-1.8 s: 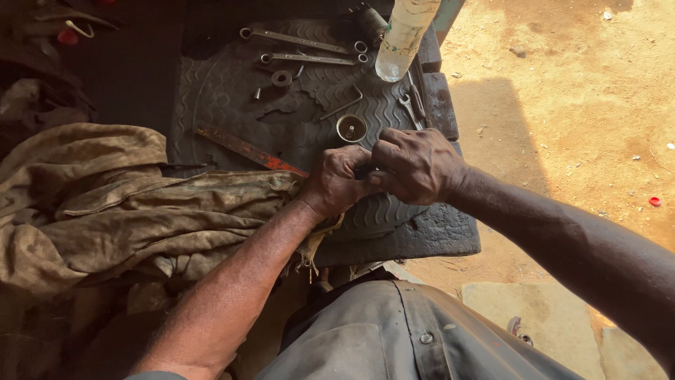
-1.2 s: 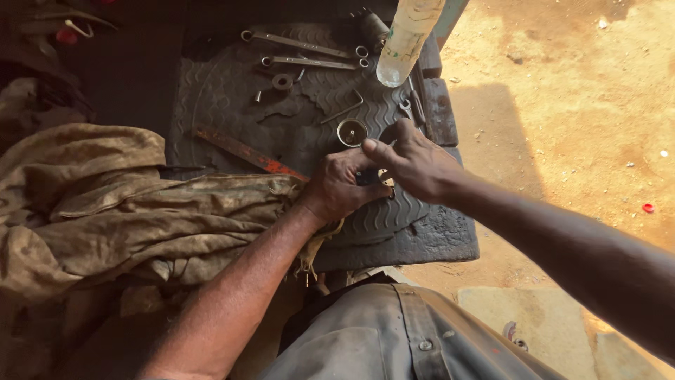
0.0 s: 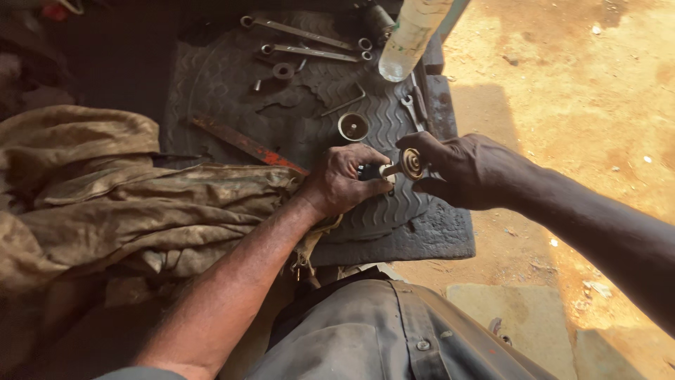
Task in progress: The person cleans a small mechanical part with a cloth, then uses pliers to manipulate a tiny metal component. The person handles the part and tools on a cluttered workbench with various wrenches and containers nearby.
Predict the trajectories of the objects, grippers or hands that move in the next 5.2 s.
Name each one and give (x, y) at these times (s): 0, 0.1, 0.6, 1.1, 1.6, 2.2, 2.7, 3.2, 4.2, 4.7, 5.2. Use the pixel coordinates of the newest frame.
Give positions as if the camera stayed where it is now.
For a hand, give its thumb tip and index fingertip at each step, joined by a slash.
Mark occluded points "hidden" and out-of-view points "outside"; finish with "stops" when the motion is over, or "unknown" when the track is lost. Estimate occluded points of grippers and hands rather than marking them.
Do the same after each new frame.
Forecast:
small blue metal part with shaft and disc: (390, 169) (389, 168) (386, 171) (384, 172) (388, 169) (403, 164) (406, 168) (409, 171) (401, 169) (399, 168) (389, 152)
left hand: (390, 187)/(387, 164) (390, 187)/(388, 164) (391, 189)/(385, 170) (391, 188)/(386, 168) (389, 187)/(385, 165) (394, 166)/(396, 144) (392, 156)/(400, 167) (393, 153)/(401, 170) (396, 160)/(407, 164) (385, 145)/(393, 167) (369, 128)/(385, 150)
right hand: (418, 187)/(410, 145) (413, 185)/(401, 148) (394, 183)/(401, 161) (396, 174)/(436, 180) (403, 184)/(397, 153) (432, 175)/(423, 165) (417, 196)/(425, 164) (414, 210)/(434, 161) (427, 168)/(410, 183) (401, 199)/(422, 156) (395, 202)/(424, 131)

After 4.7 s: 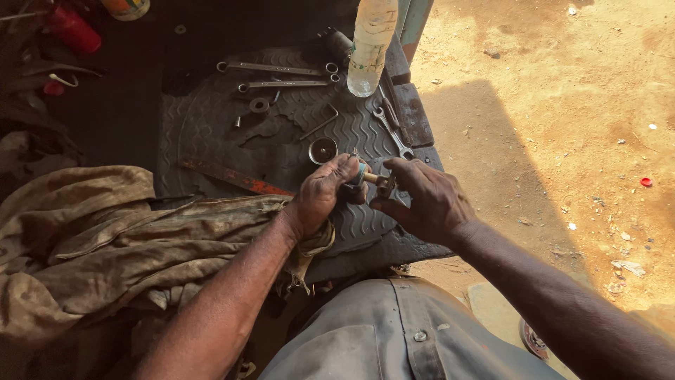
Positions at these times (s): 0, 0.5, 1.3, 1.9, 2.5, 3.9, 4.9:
small blue metal part with shaft and disc: (368, 177) (359, 163) (344, 165) (356, 163) (362, 163) (369, 167) (364, 154)
clear plastic bottle with green cap: (372, 39) (372, 39) (372, 39) (372, 39) (488, 71) (479, 111) (483, 121)
left hand: (350, 158)/(364, 176) (336, 145)/(355, 162) (322, 148)/(344, 162) (344, 159)/(354, 162) (350, 150)/(362, 160) (359, 147)/(372, 157) (359, 158)/(378, 149)
right hand: (374, 206)/(386, 162) (368, 209)/(382, 140) (406, 136)/(395, 167) (326, 8)/outside (442, 92)/(401, 53) (423, 115)/(388, 119) (432, 130)/(400, 112)

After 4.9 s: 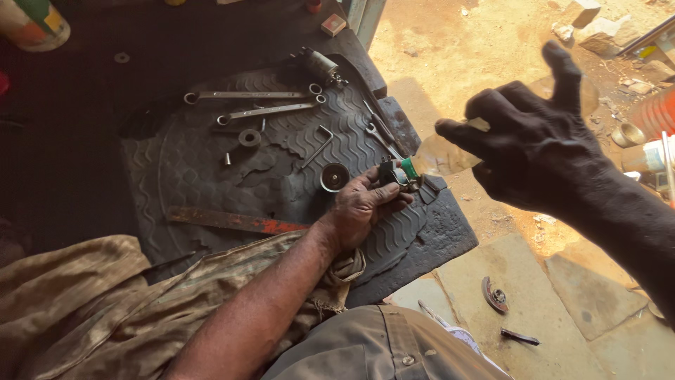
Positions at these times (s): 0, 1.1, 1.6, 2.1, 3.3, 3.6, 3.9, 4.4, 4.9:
small blue metal part with shaft and disc: (394, 177) (403, 194) (403, 188) (416, 196) (445, 192) (437, 178) (442, 164) (442, 178) (437, 189)
clear plastic bottle with green cap: (496, 132) (337, 37) (293, 29) (268, 42) stops
large dirty tan cloth: (169, 306) (169, 306) (169, 306) (169, 306) (169, 306) (169, 306) (169, 306) (159, 326) (152, 331)
left hand: (393, 183)/(405, 170) (406, 198)/(407, 188) (407, 190)/(405, 181) (394, 167)/(411, 179) (465, 184)/(457, 161) (437, 154)/(431, 166) (456, 170)/(439, 147) (354, 284)/(326, 274) (349, 266)/(327, 264)
right hand: (482, 151)/(448, 137) (322, 46)/(346, 4) (276, 48)/outside (426, 221)/(432, 170) (451, 177)/(431, 184) (455, 168)/(454, 162) (465, 149)/(458, 151) (461, 165)/(456, 170) (461, 181)/(452, 183)

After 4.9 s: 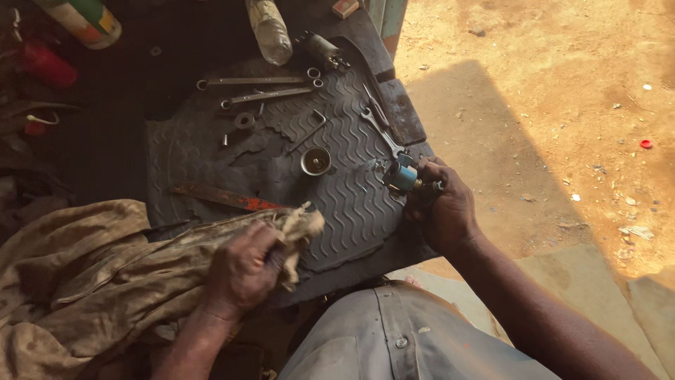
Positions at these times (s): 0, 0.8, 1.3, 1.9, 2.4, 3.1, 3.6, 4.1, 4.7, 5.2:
small blue metal part with shaft and disc: (405, 177) (349, 202) (339, 217) (306, 207) (364, 199) (401, 169) (373, 180) (348, 190) (357, 199) (382, 191)
large dirty tan cloth: (137, 280) (162, 271) (140, 280) (146, 277) (155, 267) (172, 270) (187, 272) (165, 276) (164, 281) (178, 281)
left hand: (297, 246)/(282, 242) (336, 198)/(337, 182) (338, 191)/(351, 201) (311, 187)/(325, 176) (294, 168)/(321, 166) (262, 179)/(297, 164) (383, 192)/(369, 154) (333, 171)/(329, 166) (306, 162)/(320, 156) (377, 198)/(379, 161)
right hand: (432, 170)/(423, 172) (369, 185)/(368, 196) (342, 216)/(349, 212) (307, 197)/(315, 193) (378, 177)/(364, 186) (430, 151)/(391, 153) (386, 162)/(370, 165) (346, 203)/(348, 166) (379, 194)/(363, 182) (393, 182)/(374, 190)

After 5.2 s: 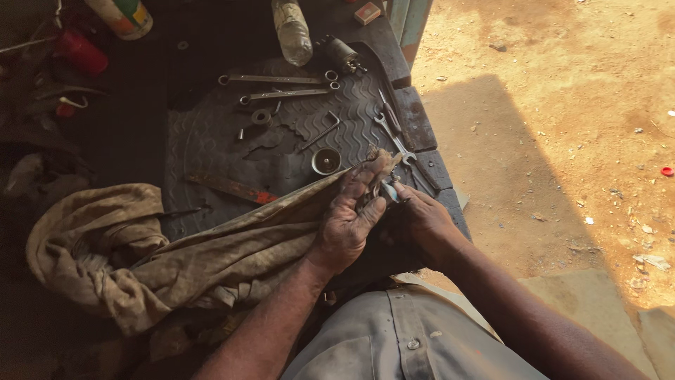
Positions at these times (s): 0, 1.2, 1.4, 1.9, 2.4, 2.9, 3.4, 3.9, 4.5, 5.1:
small blue metal part with shaft and disc: (388, 193) (386, 188) (384, 183) (375, 184) (386, 192) (387, 205) (382, 201) (390, 189) (383, 184) (379, 187)
large dirty tan cloth: (185, 264) (180, 261) (181, 262) (178, 259) (178, 256) (184, 262) (174, 260) (181, 262) (174, 256) (203, 274)
left hand: (382, 199)/(387, 163) (382, 184)/(383, 157) (362, 168)/(368, 168) (355, 155)/(356, 170) (335, 159)/(359, 157) (374, 176)/(391, 168) (329, 169)/(346, 168) (280, 172)/(297, 172) (280, 219)/(313, 201) (390, 207)/(363, 157)
right hand: (400, 186)/(381, 192) (392, 183)/(379, 202) (398, 175)/(372, 204) (395, 186)/(381, 172) (386, 210)/(396, 165) (378, 220)/(388, 188) (383, 223)/(395, 186) (383, 210)/(389, 172) (343, 274)/(351, 197) (465, 232)/(434, 221)

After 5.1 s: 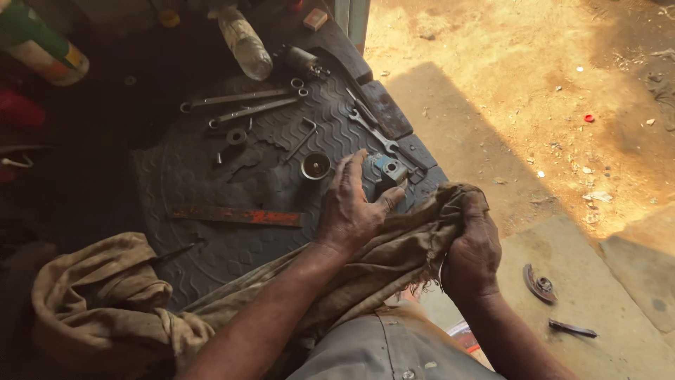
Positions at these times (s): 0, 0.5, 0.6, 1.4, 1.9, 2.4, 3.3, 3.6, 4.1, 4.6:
small blue metal part with shaft and disc: (385, 174) (393, 180) (395, 181) (401, 163) (401, 165) (400, 154) (395, 158) (393, 159) (389, 148) (394, 149)
large dirty tan cloth: (227, 306) (240, 300) (247, 295) (242, 291) (256, 297) (274, 289) (257, 290) (255, 291) (255, 287) (257, 283)
left hand: (398, 192)/(360, 151) (392, 176)/(386, 146) (400, 174)/(393, 145) (405, 182)/(395, 144) (406, 183)/(392, 148) (401, 165)/(386, 141) (387, 164)/(385, 150) (381, 168)/(382, 150) (392, 157)/(376, 152) (391, 162)/(379, 147)
right hand: (473, 198)/(441, 196) (391, 183)/(396, 143) (402, 193)/(401, 153) (407, 192)/(400, 168) (436, 154)/(427, 145) (425, 198)/(418, 162) (408, 223)/(396, 195) (445, 167)/(442, 160) (406, 187)/(400, 170) (438, 151)/(428, 145)

